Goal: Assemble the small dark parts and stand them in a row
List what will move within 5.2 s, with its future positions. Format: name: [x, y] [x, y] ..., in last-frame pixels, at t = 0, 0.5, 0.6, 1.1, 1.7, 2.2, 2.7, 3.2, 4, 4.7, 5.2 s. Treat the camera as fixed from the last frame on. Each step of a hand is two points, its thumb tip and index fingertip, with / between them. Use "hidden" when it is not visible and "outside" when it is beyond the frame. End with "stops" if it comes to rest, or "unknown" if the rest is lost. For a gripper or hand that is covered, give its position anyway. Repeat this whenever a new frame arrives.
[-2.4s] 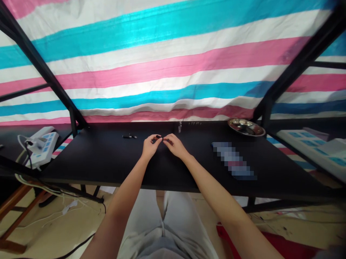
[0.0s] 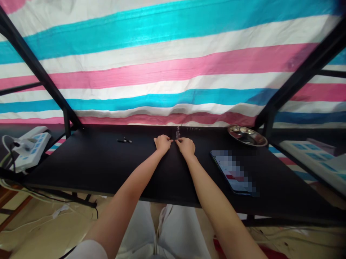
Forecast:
small black pen-like barrel: [125, 140] [125, 140] [125, 140] [125, 138] [145, 136] [156, 144] [149, 142] [152, 144] [146, 144] [147, 144] [160, 144]
small clear cap: [130, 142] [130, 142] [130, 142] [138, 141] [148, 139] [160, 148] [153, 141] [159, 146] [159, 147] [177, 141] [178, 140]
left hand: [173, 140]/[171, 141] [168, 141]/[165, 141] [159, 138]/[158, 139] [130, 144]/[125, 138] [148, 140]/[146, 130] [160, 151]/[155, 140] [152, 145]/[149, 136] [152, 145]/[152, 144] [151, 144]/[149, 144] [150, 145]/[149, 144] [164, 146]/[163, 145]
right hand: [177, 140]/[177, 140] [177, 142]/[179, 141] [177, 143]/[180, 143] [170, 144]/[173, 146] [164, 143]/[166, 147] [160, 144]/[160, 149] [159, 147]/[161, 149] [162, 149]/[161, 146] [164, 152]/[162, 151] [177, 144]/[178, 144] [177, 144]/[177, 144]

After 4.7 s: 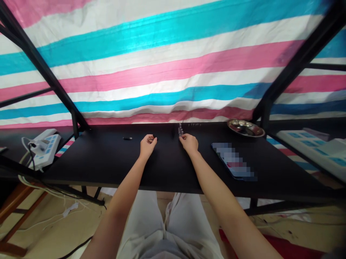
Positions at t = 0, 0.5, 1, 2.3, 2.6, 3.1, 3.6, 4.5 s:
small black pen-like barrel: [153, 139] [165, 138] [172, 135] hidden hidden hidden hidden hidden
small black pen-like barrel: [127, 138] [127, 138] [127, 138] [127, 139] [136, 136] [162, 139] [161, 142] [159, 141]
small clear cap: [131, 138] [131, 138] [131, 138] [131, 138] [141, 135] [168, 139] [166, 141] [165, 142]
left hand: [157, 138]/[155, 138] [169, 139]/[168, 138] [175, 136]/[173, 136] [125, 141]/[125, 138] [132, 139]/[132, 137] [161, 140]/[162, 139] [160, 143]/[160, 142] [157, 140]/[158, 143]
right hand: [181, 137]/[181, 138] [180, 137]/[181, 138] [180, 139]/[182, 137] [168, 145]/[169, 148] [168, 144]/[169, 147] [170, 137]/[171, 144] [168, 138]/[170, 147] [166, 138]/[168, 148]

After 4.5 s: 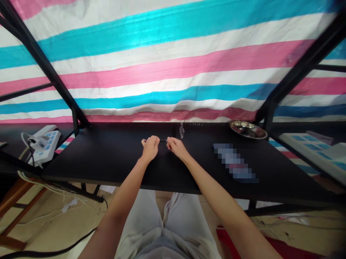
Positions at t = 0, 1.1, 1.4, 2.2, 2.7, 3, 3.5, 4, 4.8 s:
small black pen-like barrel: [161, 140] [156, 140] [155, 141] [155, 140] [160, 141] [172, 139] [174, 138] stops
small clear cap: [167, 141] [164, 140] [163, 141] [164, 143] [183, 139] stops
left hand: [158, 139]/[159, 142] [154, 135]/[155, 145] [153, 135]/[155, 143] [160, 138]/[158, 141] [166, 142]/[163, 142] [176, 139]/[174, 140] [177, 140]/[175, 140] [173, 140]/[174, 131] [174, 139]/[174, 138]
right hand: [168, 138]/[169, 147] [167, 140]/[168, 145] [165, 142]/[163, 140] [165, 147]/[163, 146] [183, 140]/[183, 141] stops

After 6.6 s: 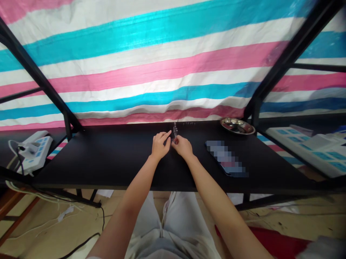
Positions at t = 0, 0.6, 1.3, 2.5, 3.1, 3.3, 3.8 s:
small black pen-like barrel: [168, 138] [169, 138] [169, 138] [131, 132] [123, 137] [123, 137] hidden
left hand: [169, 138]/[172, 133] [169, 139]/[170, 137] [169, 139]/[170, 137] [136, 132]/[134, 133] [126, 140]/[124, 140] [126, 140]/[124, 141] [134, 139]/[129, 132]
right hand: [173, 143]/[174, 143] [171, 142]/[172, 142] [171, 140]/[172, 140] [169, 140]/[168, 138] [173, 138]/[171, 137] [180, 136]/[178, 135] [177, 140]/[178, 139]

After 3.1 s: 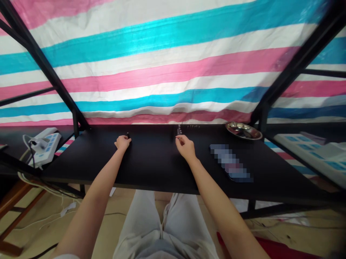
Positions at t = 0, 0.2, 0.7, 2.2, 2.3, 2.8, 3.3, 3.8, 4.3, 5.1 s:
small black pen-like barrel: hidden hidden hidden [158, 138] [158, 138] [159, 139] [160, 141] [159, 142] [155, 140] [132, 136]
small clear cap: hidden hidden hidden [168, 138] [166, 139] [166, 142] [165, 142] [164, 143] [161, 143] hidden
left hand: [131, 140]/[129, 140] [130, 139]/[129, 140] [139, 139]/[134, 132] [156, 138]/[155, 137] [156, 139]/[156, 137] [158, 140]/[159, 135] [161, 143]/[163, 138] [162, 145]/[162, 143] [159, 141]/[157, 144] [135, 138]/[134, 139]
right hand: [177, 140]/[176, 138] [184, 137]/[183, 137] [181, 142]/[182, 140] [170, 142]/[171, 143] [168, 142]/[169, 144] [167, 144]/[168, 146] [167, 144]/[168, 145] [163, 145]/[164, 146] [162, 144]/[161, 145] [163, 145]/[162, 144]

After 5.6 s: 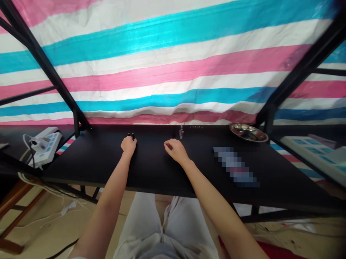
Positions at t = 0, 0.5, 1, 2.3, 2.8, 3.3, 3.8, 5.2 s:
small black pen-like barrel: [133, 137] [134, 137] [142, 137] [129, 137] [130, 137] [130, 137] [130, 137] [133, 137]
small clear cap: hidden hidden [145, 139] hidden hidden hidden [131, 140] [134, 140]
left hand: [136, 139]/[134, 140] [135, 141]/[134, 141] [133, 135]/[133, 139] [112, 137]/[114, 139] [112, 137]/[115, 139] [112, 137]/[114, 140] [112, 136]/[115, 139] [164, 140]/[163, 139]
right hand: [166, 145]/[164, 146] [167, 144]/[165, 146] [156, 145]/[156, 139] [131, 140]/[130, 137] [131, 141]/[130, 139] [130, 141]/[130, 140] [131, 143]/[133, 136] [181, 140]/[181, 139]

